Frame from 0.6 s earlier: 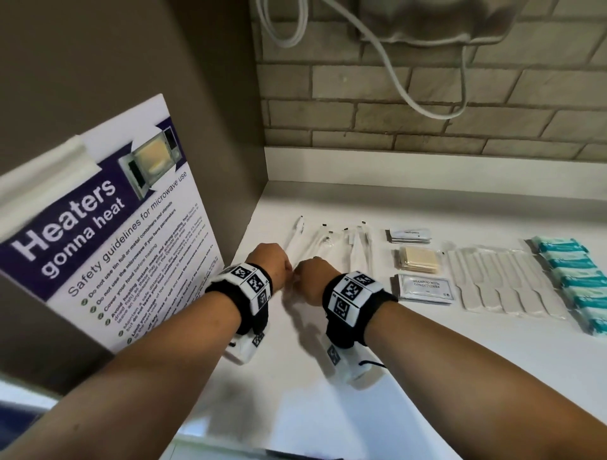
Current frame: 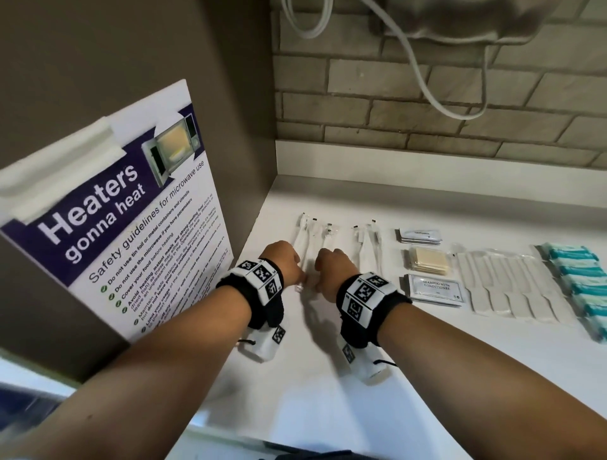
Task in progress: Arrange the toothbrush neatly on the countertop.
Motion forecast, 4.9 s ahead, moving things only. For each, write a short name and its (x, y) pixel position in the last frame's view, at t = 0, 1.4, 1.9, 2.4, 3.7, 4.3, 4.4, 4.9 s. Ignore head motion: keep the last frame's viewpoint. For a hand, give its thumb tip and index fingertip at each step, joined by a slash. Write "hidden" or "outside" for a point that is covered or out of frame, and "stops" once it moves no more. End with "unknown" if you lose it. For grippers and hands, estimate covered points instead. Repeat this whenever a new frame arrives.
wrapped white toothbrush: (298, 245) (296, 239) (296, 239) (295, 244) (292, 249) (282, 244) (282, 244) (287, 240)
wrapped white toothbrush: (309, 250) (324, 249) (317, 247) (317, 247) (310, 249) (297, 244) (296, 243) (304, 238)
wrapped white toothbrush: (322, 247) (342, 244) stops
left hand: (301, 276)/(300, 269) (317, 271)/(327, 268) (318, 277)/(317, 259) (293, 257)/(290, 248) (288, 267)/(284, 255) (272, 263)/(272, 253) (271, 262)/(270, 252) (282, 254)/(278, 240)
right hand: (319, 283)/(321, 265) (333, 269)/(332, 257) (327, 282)/(333, 278) (310, 265)/(315, 268) (313, 277)/(311, 270) (295, 270)/(299, 266) (295, 271)/(298, 266) (307, 261)/(309, 250)

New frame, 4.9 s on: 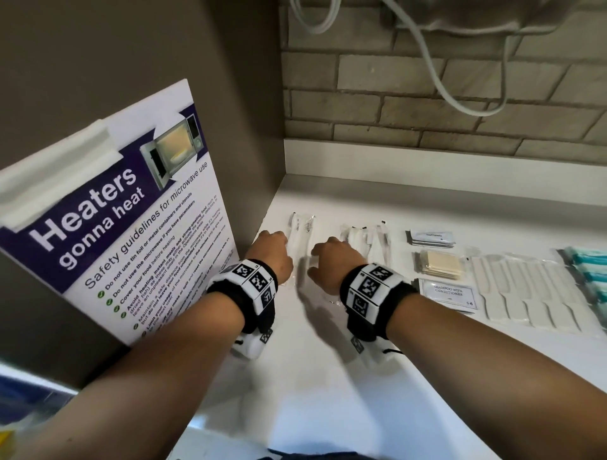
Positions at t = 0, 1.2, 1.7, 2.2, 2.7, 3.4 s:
wrapped white toothbrush: (351, 242) (336, 250) (336, 249) (338, 238) stops
wrapped white toothbrush: (374, 252) (352, 249) (352, 251) (356, 254) stops
wrapped white toothbrush: (387, 251) (387, 251) (387, 251) (386, 247) (376, 252) (375, 252)
left hand: (288, 256)/(284, 241) (335, 283)/(332, 259) (339, 281)/(334, 259) (361, 284)/(356, 258) (365, 290)/(356, 273) (362, 286)/(356, 266)
right hand: (312, 263)/(315, 252) (341, 282)/(347, 275) (346, 284)/(347, 279) (389, 278)/(391, 268) (380, 296)/(369, 284) (358, 299)/(369, 286)

